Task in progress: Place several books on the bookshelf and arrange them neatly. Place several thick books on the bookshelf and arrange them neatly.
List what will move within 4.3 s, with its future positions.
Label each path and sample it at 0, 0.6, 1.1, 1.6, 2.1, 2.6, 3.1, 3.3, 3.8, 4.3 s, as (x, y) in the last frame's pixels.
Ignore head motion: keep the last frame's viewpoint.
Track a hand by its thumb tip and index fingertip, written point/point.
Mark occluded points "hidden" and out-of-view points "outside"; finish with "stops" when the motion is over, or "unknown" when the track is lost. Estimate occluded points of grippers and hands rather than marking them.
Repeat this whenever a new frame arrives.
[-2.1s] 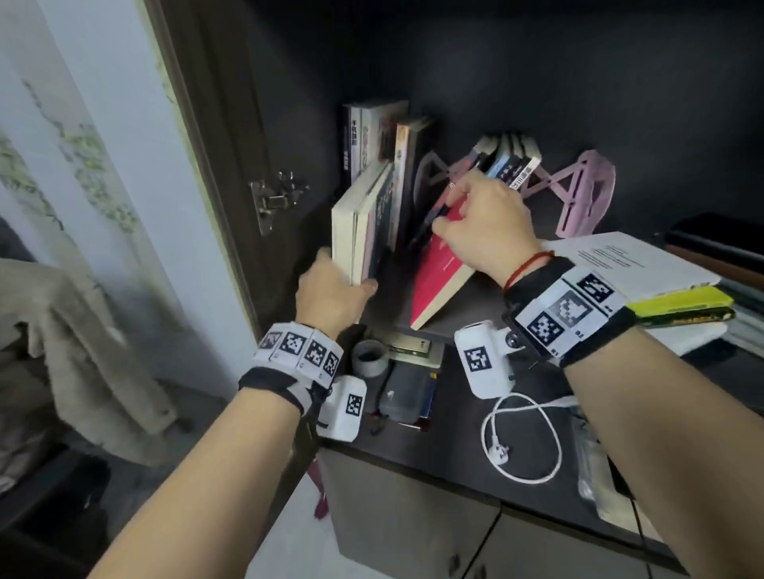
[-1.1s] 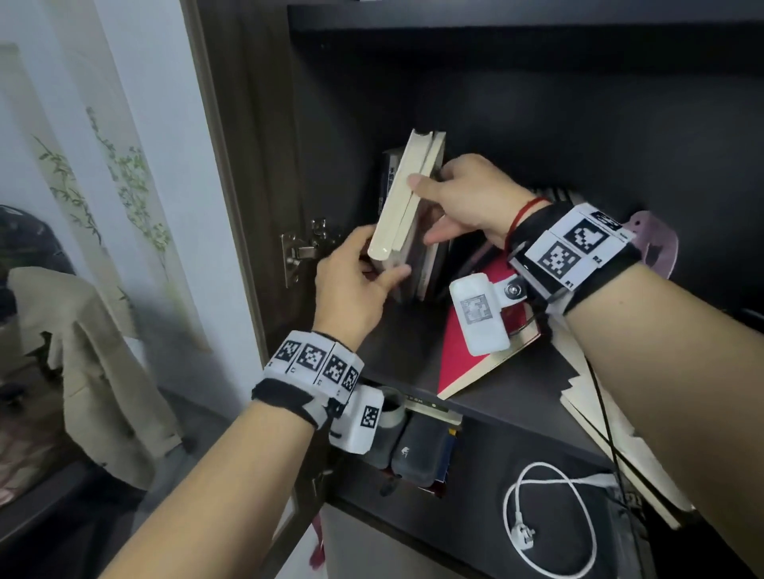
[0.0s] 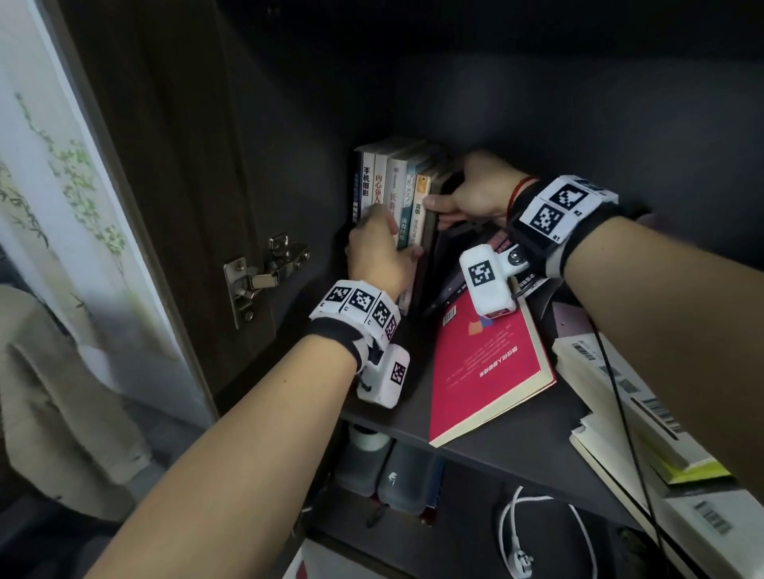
bunch of pale grey and teal paperbacks: (402, 197) (406, 220) stops
red paperback book: (483, 364) (483, 364) (497, 369) (506, 268) (495, 226) (511, 253) (531, 286) stops
pair of dark-covered paperbacks: (454, 284) (454, 284) (528, 208) (471, 232) (486, 207) (497, 240) (509, 281) stops
bunch of blue, black and white paperbacks: (565, 240) (565, 240) (565, 240) (565, 240) (529, 269) (596, 228) (579, 283) (579, 283) (579, 283) (596, 259)
stack of white, yellow and black books: (633, 406) (633, 406) (633, 406) (633, 406) (633, 406) (633, 406) outside outside outside outside
left hand: (414, 245)/(393, 233) (454, 280)/(438, 261) (504, 258)/(547, 216) (445, 300)/(478, 210) (493, 255)/(470, 194) (633, 279)/(579, 254) outside/(669, 363) outside/(665, 359) (691, 374)/(654, 337) (578, 264)/(619, 233)
right hand: (423, 206)/(439, 200) (465, 200)/(470, 170) (517, 413)/(492, 373) (552, 210)/(547, 205) (548, 198)/(558, 194) (643, 288)/(648, 293) (758, 412)/outside outside (729, 286)/(717, 301) (687, 317)/(675, 307)

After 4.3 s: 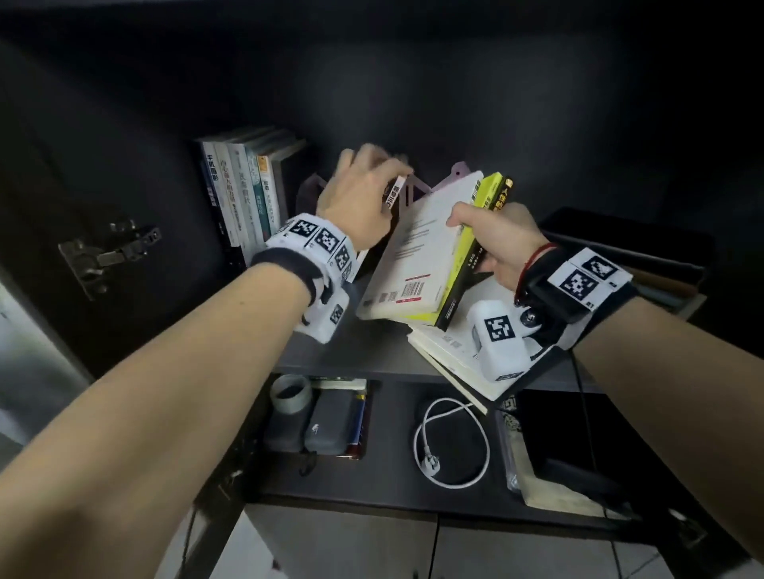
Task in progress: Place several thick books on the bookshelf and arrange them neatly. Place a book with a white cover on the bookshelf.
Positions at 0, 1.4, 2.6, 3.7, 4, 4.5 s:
bunch of blue, black and white paperbacks: (388, 197) (322, 253) (323, 202) stops
stack of white, yellow and black books: (436, 251) (357, 213) (354, 212) (356, 201) stops
white-covered book: (466, 344) (466, 344) (466, 344) (524, 336) (501, 312) (459, 251)
left hand: (381, 204)/(407, 176) (327, 198)/(333, 153) (363, 223)/(347, 156) (510, 395)/(489, 305) (511, 359)/(494, 281) (496, 291)/(425, 218)
right hand: (449, 226)/(452, 223) (330, 232)/(368, 196) (354, 248)/(374, 237) (507, 308)/(550, 316) (519, 269)/(531, 284) (455, 233)/(457, 229)

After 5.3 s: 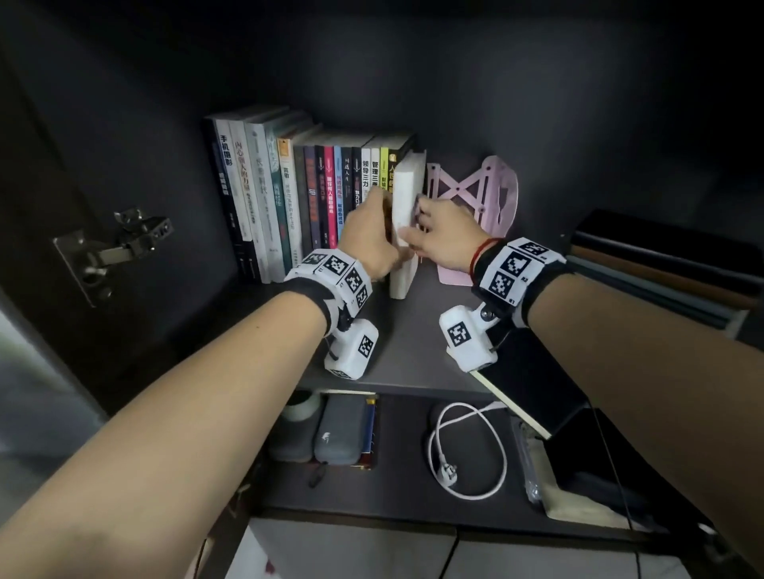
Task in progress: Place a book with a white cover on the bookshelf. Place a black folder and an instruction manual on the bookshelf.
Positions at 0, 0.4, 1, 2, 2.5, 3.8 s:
white-covered book: (407, 221) (406, 216) (425, 184) stops
black folder-like notebook: (531, 382) (531, 382) (531, 382) (547, 238) (514, 215) (478, 234)
white and blue instruction leaflet: hidden hidden (495, 325) (495, 325) (507, 332) (452, 269)
left hand: (414, 253)/(392, 207) (400, 246)/(412, 235) (457, 272)/(455, 274) (514, 278)/(497, 271) (471, 241)/(470, 236) (449, 160)/(460, 206)
right hand: (391, 229)/(405, 225) (428, 212)/(419, 207) (478, 276)/(502, 282) (545, 204)/(533, 242) (529, 362)/(557, 337) (444, 203)/(456, 219)

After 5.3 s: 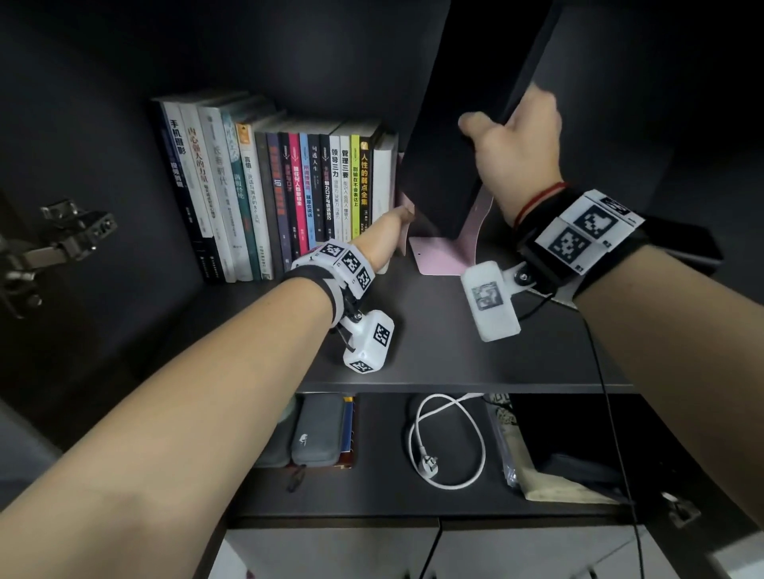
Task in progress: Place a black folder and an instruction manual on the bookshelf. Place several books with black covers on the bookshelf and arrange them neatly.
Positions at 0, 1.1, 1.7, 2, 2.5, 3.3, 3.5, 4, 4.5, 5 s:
black folder-like notebook: (472, 113) (404, 209) (396, 196) stops
stack of black, brown and grey leather notebooks: (680, 241) (680, 241) (680, 241) (680, 241) (680, 241) (655, 242) (665, 241) (681, 241) (691, 233) (701, 206)
left hand: (404, 219)/(422, 232) (425, 178)/(391, 174) (407, 189)/(380, 187) (403, 194)/(374, 191) (384, 210)/(371, 205) (626, 225)/(544, 224) (649, 207)/(552, 227) (648, 191)/(553, 211) (665, 189)/(603, 213) (676, 144)/(627, 157)
right hand: (464, 114)/(484, 122) (381, 245)/(397, 189) (381, 229)/(409, 213) (388, 220)/(412, 232) (412, 220)/(418, 228) (680, 231)/(683, 246) (674, 236)/(672, 247) (687, 232)/(682, 248) (707, 239)/(701, 248) (725, 158)/(684, 188)

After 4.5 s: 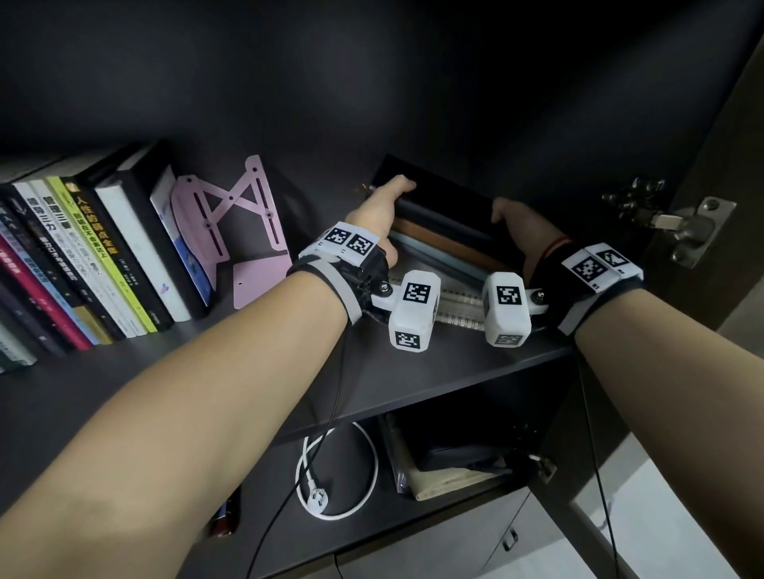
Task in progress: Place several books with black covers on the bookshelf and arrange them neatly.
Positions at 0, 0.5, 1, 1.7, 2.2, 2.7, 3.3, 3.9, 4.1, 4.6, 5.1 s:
stack of black, brown and grey leather notebooks: (448, 224) (414, 206) (266, 230) (170, 231) (177, 225) (156, 258) (166, 244) (149, 251) (151, 249) (148, 239) (168, 238)
left hand: (430, 180)/(403, 207) (402, 139)/(369, 157) (246, 163)/(259, 173) (183, 193)/(185, 208) (198, 161)/(185, 182) (178, 188)/(177, 195) (194, 203)/(109, 203) (244, 228)/(157, 175) (208, 247)/(141, 175) (195, 234)/(118, 155) (214, 293)/(174, 256)
right hand: (486, 220)/(487, 229) (454, 145)/(451, 175) (306, 214)/(316, 221) (185, 217)/(268, 189) (239, 199)/(300, 191) (254, 218)/(249, 209) (239, 202)/(273, 229) (205, 311)/(212, 245) (202, 293)/(219, 219) (175, 289)/(238, 197) (209, 282)/(243, 204)

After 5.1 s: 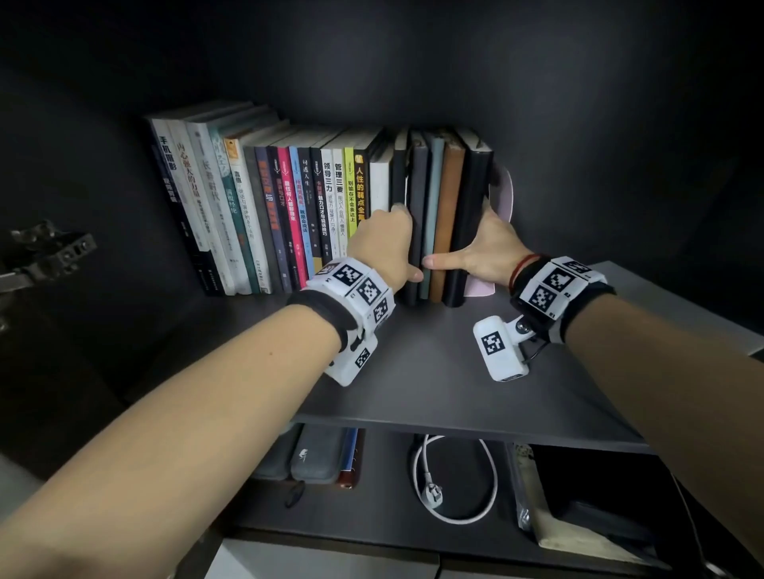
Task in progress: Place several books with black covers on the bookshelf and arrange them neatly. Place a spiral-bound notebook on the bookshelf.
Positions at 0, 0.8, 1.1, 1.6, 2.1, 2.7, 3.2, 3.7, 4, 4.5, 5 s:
stack of black, brown and grey leather notebooks: (445, 218) (442, 213) (440, 212) (477, 194) stops
white spiral-bound notebooks: (674, 308) (674, 308) (674, 308) (674, 308) (696, 335) (734, 321) (743, 260) (695, 246) (600, 246) (505, 229) (497, 223)
left hand: (424, 275)/(399, 233) (441, 238)/(411, 236) (436, 227)/(404, 216) (542, 243)/(509, 247) (623, 306)/(601, 308) (626, 300)/(602, 300) (594, 197)/(568, 180) (516, 154)/(533, 152) (468, 192)/(474, 169) (478, 186)/(476, 161) (483, 222)/(493, 151)
right hand: (422, 263)/(460, 197) (431, 258)/(456, 240) (447, 252)/(466, 255) (527, 261)/(552, 273) (639, 354)/(652, 317) (667, 315)/(650, 305) (577, 269)/(581, 213) (586, 211)/(602, 215) (532, 224)/(539, 220) (447, 245)/(487, 227) (461, 274)/(513, 287)

